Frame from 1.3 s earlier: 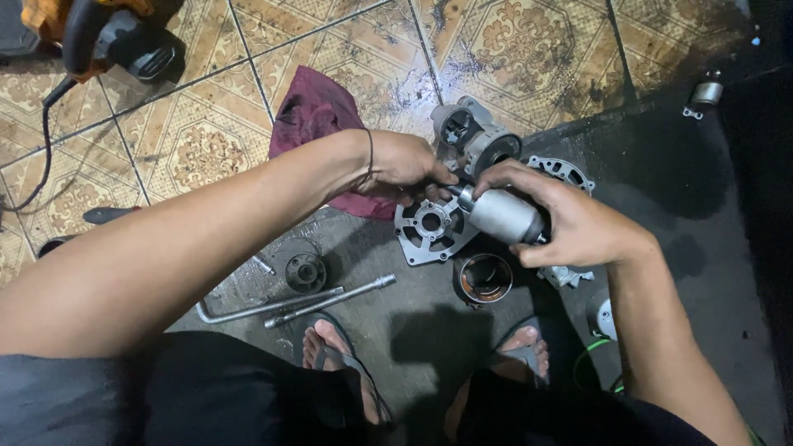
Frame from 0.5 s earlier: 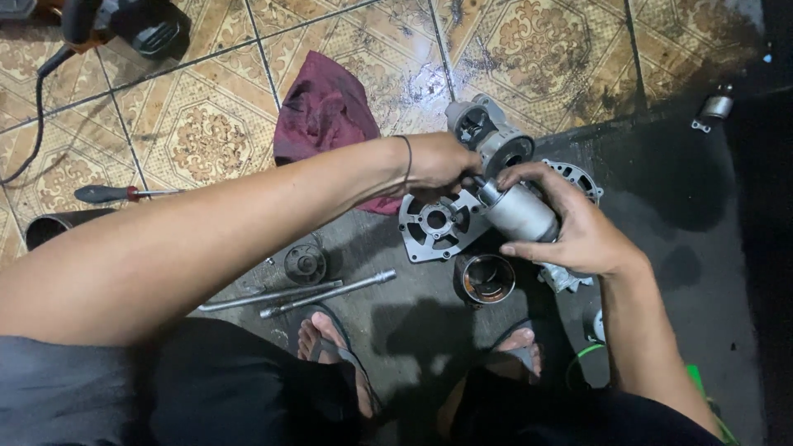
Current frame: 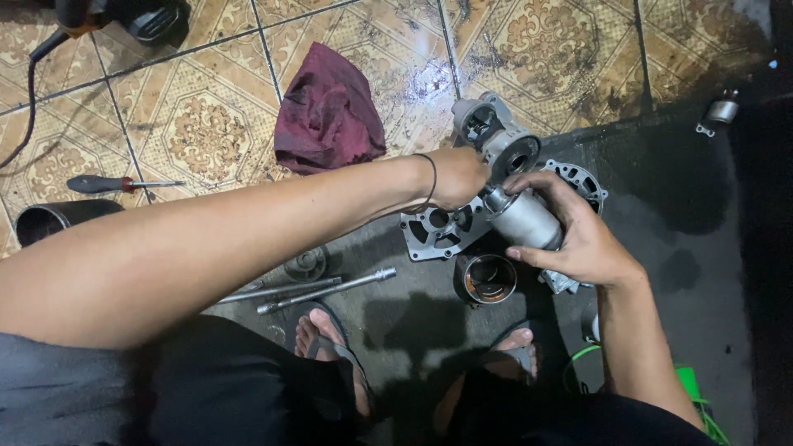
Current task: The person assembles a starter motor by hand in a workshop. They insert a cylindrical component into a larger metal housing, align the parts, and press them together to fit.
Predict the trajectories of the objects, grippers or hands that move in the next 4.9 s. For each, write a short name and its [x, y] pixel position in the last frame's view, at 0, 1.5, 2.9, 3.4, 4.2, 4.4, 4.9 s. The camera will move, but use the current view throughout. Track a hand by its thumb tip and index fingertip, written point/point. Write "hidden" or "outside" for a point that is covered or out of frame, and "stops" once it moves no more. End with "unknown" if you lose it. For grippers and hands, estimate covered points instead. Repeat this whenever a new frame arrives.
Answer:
silver cylindrical starter solenoid: [524, 219] [526, 188] [593, 261] [598, 264] [574, 214] [572, 215] [600, 248]
left hand: [474, 192]/[459, 191] [457, 71]/[456, 95] [458, 115]/[453, 114] [454, 119]/[457, 112] [452, 140]/[461, 89] [486, 126]/[474, 89] [482, 117]/[470, 92]
right hand: [507, 253]/[510, 188] [514, 216]/[519, 156] [610, 314]/[608, 252] [620, 315]/[616, 254] [556, 240]/[570, 189] [553, 237]/[566, 188] [585, 287]/[601, 231]

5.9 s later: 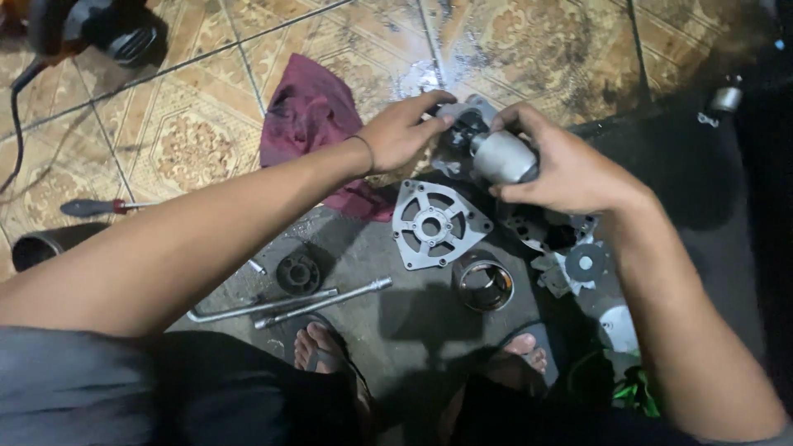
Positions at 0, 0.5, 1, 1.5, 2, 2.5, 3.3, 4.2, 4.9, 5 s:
silver cylindrical starter solenoid: [503, 157] [511, 154] [505, 196] [503, 209] [526, 226] [577, 298] [551, 261] [541, 247] [519, 237] [520, 238]
left hand: [453, 115]/[456, 99] [452, 140]/[453, 92] [476, 222]/[499, 150] [477, 226]/[487, 171] [504, 241]/[507, 174] [533, 327]/[576, 242] [518, 239]/[543, 200] [499, 190]/[502, 181] [471, 198]/[473, 206] [471, 215]/[475, 214]
right hand: [499, 195]/[492, 131] [502, 169]/[503, 121] [560, 154]/[503, 154] [553, 239]/[488, 170] [559, 281]/[515, 173] [608, 310]/[562, 214] [601, 288]/[545, 223] [594, 279]/[531, 212] [541, 286]/[501, 200] [552, 288]/[491, 209]

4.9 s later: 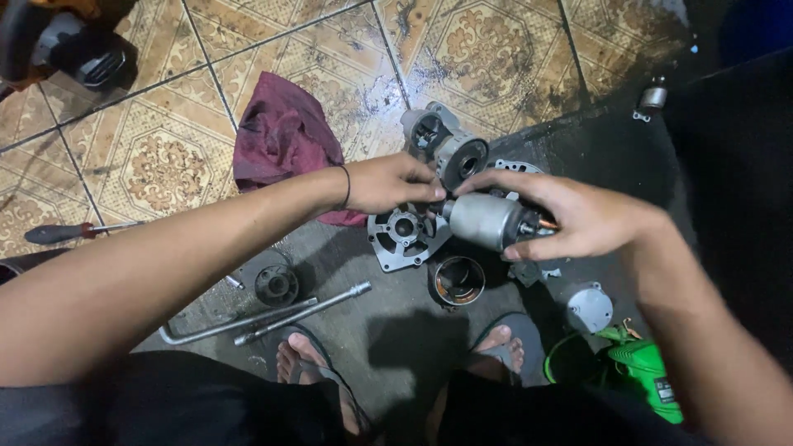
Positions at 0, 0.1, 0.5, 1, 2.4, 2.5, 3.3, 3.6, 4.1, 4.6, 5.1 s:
silver cylindrical starter solenoid: [486, 221] [487, 221] [516, 228] [610, 243] [595, 225] [598, 226] [609, 243] [604, 254] [608, 244] [622, 245] [645, 259]
left hand: [441, 190]/[444, 199] [442, 205]/[446, 207] [449, 218]/[462, 204] [508, 237]/[515, 222] [506, 213]/[500, 196] [506, 213]/[504, 197] [519, 208]/[501, 233] [509, 216]/[476, 240] [517, 214]/[496, 228] [528, 205]/[498, 224] [556, 206]/[500, 235]
right hand: [507, 259]/[466, 186] [517, 260]/[458, 194] [585, 272]/[477, 203] [644, 280]/[583, 214] [610, 275]/[561, 189] [614, 270]/[560, 195] [634, 278]/[576, 204] [630, 287]/[573, 212] [637, 280]/[575, 209] [634, 276]/[596, 205] [675, 296]/[636, 233]

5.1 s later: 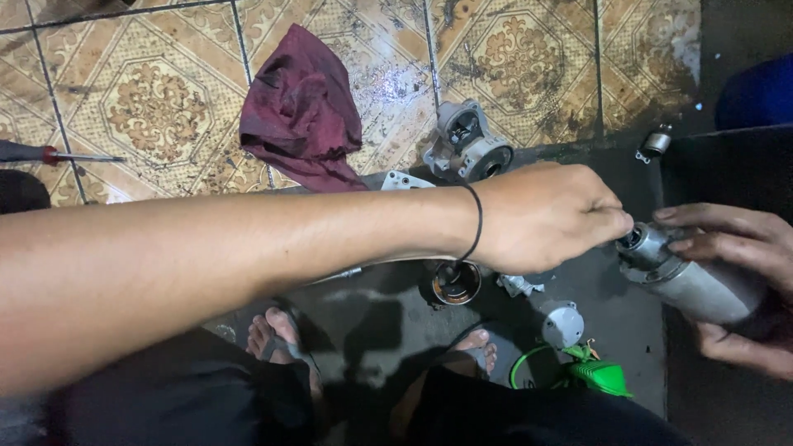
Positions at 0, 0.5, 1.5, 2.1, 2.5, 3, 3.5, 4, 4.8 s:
silver cylindrical starter solenoid: [694, 281] [700, 279] [673, 295] [697, 291] [706, 296] [689, 282] [659, 295] [678, 309] [678, 297]
left hand: [628, 217]/[571, 235] [627, 211]/[571, 214] [594, 258]/[567, 253] [605, 213]/[603, 231] [658, 246]/[636, 231] [585, 249]/[615, 196] [594, 293]/[610, 232] [635, 320]/[669, 240] [646, 314]/[665, 235]
right hand: [694, 320]/[671, 257] [694, 334]/[685, 257] [669, 334]/[652, 261] [692, 335]/[672, 242] [698, 345]/[681, 240] [679, 332]/[678, 234] [635, 333]/[667, 271] [638, 352]/[710, 300] [623, 338]/[737, 282]

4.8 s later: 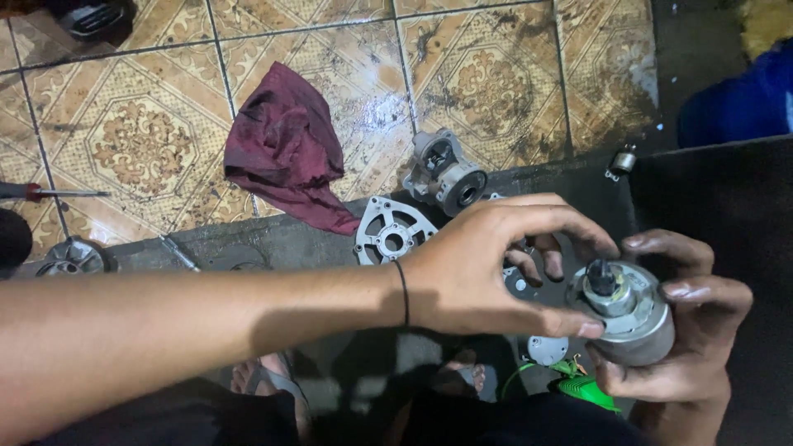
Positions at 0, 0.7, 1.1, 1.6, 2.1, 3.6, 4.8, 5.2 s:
silver cylindrical starter solenoid: [626, 313] [647, 319] [652, 323] [649, 325] [602, 302] [445, 166] [448, 157] [466, 150]
cast metal starter drive housing: [445, 170] [445, 170] [445, 170] [445, 170] [445, 170] [423, 152] [427, 152] [432, 148]
left hand: [586, 333]/[607, 257] [604, 310]/[620, 271] [614, 314]/[617, 279] [609, 326]/[612, 278] [569, 293]/[555, 259] [402, 152]/[406, 143] [418, 144]/[422, 130] [427, 156]/[433, 129]
right hand: [588, 354]/[679, 297] [605, 365]/[706, 292] [602, 364]/[708, 301] [597, 357]/[676, 307] [565, 345]/[614, 273] [451, 201]/[432, 143] [460, 193]/[436, 138] [474, 190]/[454, 118]

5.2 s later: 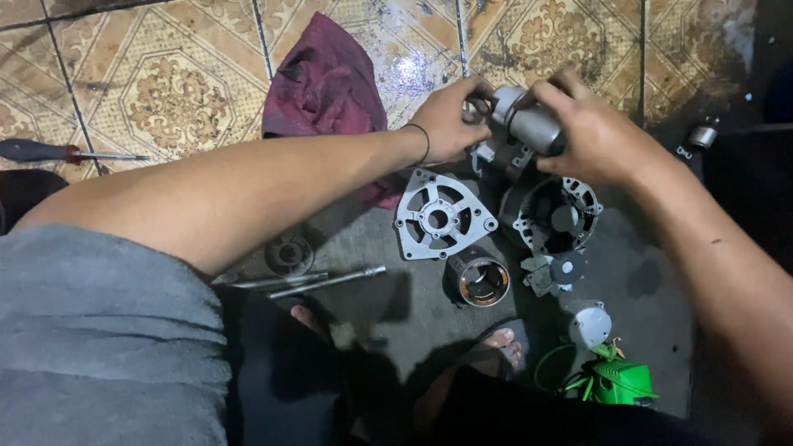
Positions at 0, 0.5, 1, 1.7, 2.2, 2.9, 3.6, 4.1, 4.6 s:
silver cylindrical starter solenoid: [537, 128] [548, 129] [561, 125] [560, 136] [557, 136] [554, 134] [553, 142] [550, 136] [558, 131]
cast metal starter drive housing: [498, 124] [501, 126] [507, 124] [514, 129] [510, 131] [505, 132] [505, 138] [503, 135] [512, 132]
left hand: [487, 131]/[496, 100] [498, 155]/[467, 110] [500, 123]/[486, 95] [501, 119]/[495, 96] [497, 120]/[493, 97] [497, 122]/[490, 97] [496, 126]/[491, 100] [496, 131]/[493, 100] [506, 136]/[516, 98]
right hand: [542, 173]/[526, 89] [556, 172]/[534, 107] [551, 165]/[564, 83] [541, 169]/[582, 99] [539, 171]/[565, 112] [531, 162]/[582, 120] [536, 175]/[567, 123] [528, 164]/[565, 117] [536, 160]/[568, 108]

